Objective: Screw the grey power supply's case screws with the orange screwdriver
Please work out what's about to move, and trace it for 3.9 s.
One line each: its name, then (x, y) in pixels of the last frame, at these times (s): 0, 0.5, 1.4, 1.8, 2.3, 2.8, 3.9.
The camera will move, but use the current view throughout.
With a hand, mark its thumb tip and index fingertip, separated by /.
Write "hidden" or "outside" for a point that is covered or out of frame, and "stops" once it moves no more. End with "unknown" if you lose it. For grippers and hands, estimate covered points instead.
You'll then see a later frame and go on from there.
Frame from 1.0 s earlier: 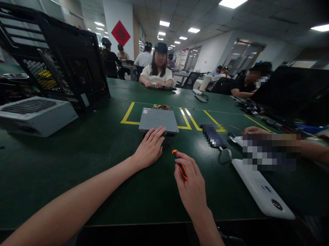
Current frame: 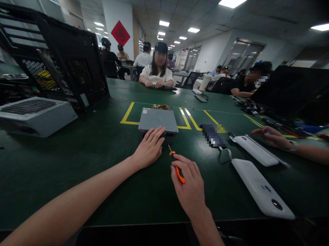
orange and black screwdriver: (176, 163) (176, 162) (176, 162) (177, 154) (176, 154) (178, 154) (190, 154)
right hand: (175, 168)/(171, 165) (175, 167)/(171, 163) (176, 166)/(173, 158) (180, 164)/(173, 159) (176, 161)/(171, 159) (179, 162)/(173, 160) (189, 157)/(187, 161)

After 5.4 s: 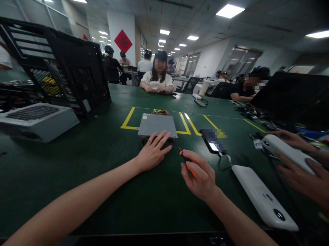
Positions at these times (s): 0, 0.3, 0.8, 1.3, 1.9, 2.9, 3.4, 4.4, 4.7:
orange and black screwdriver: (186, 161) (188, 164) (202, 160) (178, 161) (175, 162) (176, 160) (177, 162) (179, 159) (175, 164)
left hand: (163, 154)/(172, 146) (164, 152)/(175, 145) (161, 152)/(170, 146) (159, 149)/(165, 146) stops
right hand: (185, 166)/(182, 165) (186, 165)/(185, 165) (201, 164)/(203, 170) (176, 168)/(173, 170) (174, 170)/(172, 171) (177, 170)/(173, 171) stops

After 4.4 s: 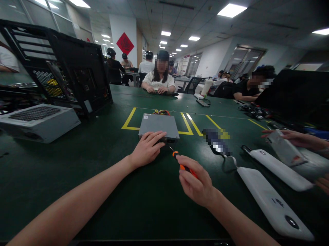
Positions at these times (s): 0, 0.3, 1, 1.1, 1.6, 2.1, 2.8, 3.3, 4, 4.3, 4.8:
orange and black screwdriver: (180, 161) (177, 166) (207, 161) (206, 156) (183, 159) (184, 159) (185, 164) (195, 171) (195, 166) (194, 165) (200, 177)
left hand: (159, 148)/(165, 145) (159, 148)/(164, 146) (160, 147)/(164, 144) (161, 147)/(165, 144) (161, 145)/(166, 140) (164, 145)/(168, 136) (163, 145)/(168, 137) (165, 157)/(165, 153) (163, 157)/(166, 156) (166, 158)/(167, 157) (167, 154)/(168, 152)
right hand: (180, 172)/(176, 172) (179, 172)/(174, 171) (207, 151)/(214, 146) (208, 148)/(215, 143) (181, 162)/(181, 157) (180, 169)/(180, 166) (182, 172)/(182, 174) (194, 173)/(194, 172) (194, 169)/(195, 167) (194, 167)/(194, 167) (201, 181)/(202, 181)

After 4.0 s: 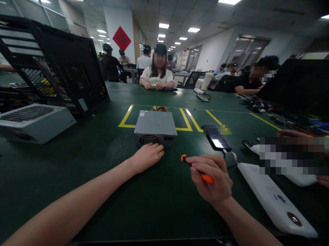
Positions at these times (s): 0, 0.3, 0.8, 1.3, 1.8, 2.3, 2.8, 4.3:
orange and black screwdriver: (191, 165) (190, 164) (196, 176) (194, 175) (178, 170) (172, 166) (173, 165) (170, 166)
left hand: (160, 155)/(163, 154) (163, 156)/(164, 155) (164, 152)/(165, 150) (166, 154)/(168, 151) (159, 147)/(163, 144) (159, 142)/(162, 140) (159, 146)/(160, 145) (163, 140)/(167, 142)
right hand: (191, 168)/(191, 165) (190, 166)/(190, 165) (198, 181)/(198, 180) (195, 176)/(195, 177) (178, 181)/(176, 177) (171, 176)/(169, 172) (172, 176)/(169, 172) (170, 178)/(166, 178)

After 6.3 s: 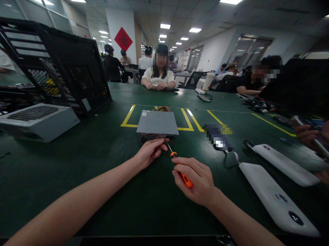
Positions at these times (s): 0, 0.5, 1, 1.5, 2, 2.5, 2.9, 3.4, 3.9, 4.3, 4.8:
orange and black screwdriver: (178, 165) (177, 162) (177, 161) (178, 163) (177, 163) (182, 170) (189, 165) (186, 164) (187, 165) (191, 166) (203, 147)
left hand: (165, 139)/(169, 140) (165, 139)/(169, 140) (159, 148)/(165, 143) (156, 143)/(163, 141) (161, 138)/(163, 132) (161, 138)/(162, 132) (160, 139)/(163, 132) (160, 140)/(163, 132) (164, 148)/(176, 142) (164, 148)/(175, 140) (167, 155)/(172, 151)
right hand: (175, 172)/(174, 171) (176, 172)/(176, 164) (177, 173)/(176, 170) (172, 174)/(175, 165) (174, 171)/(173, 166) (178, 176)/(177, 177) (186, 169)/(183, 172) (183, 170)/(183, 166) (182, 170)/(182, 169) (189, 169)/(186, 168) (198, 146)/(195, 141)

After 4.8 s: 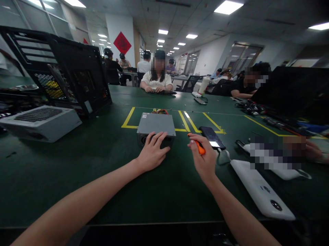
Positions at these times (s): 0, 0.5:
orange and black screwdriver: (197, 144) (181, 169)
left hand: (165, 153)/(170, 149) (155, 152)/(162, 149)
right hand: (193, 143)/(190, 140) (181, 175)/(176, 175)

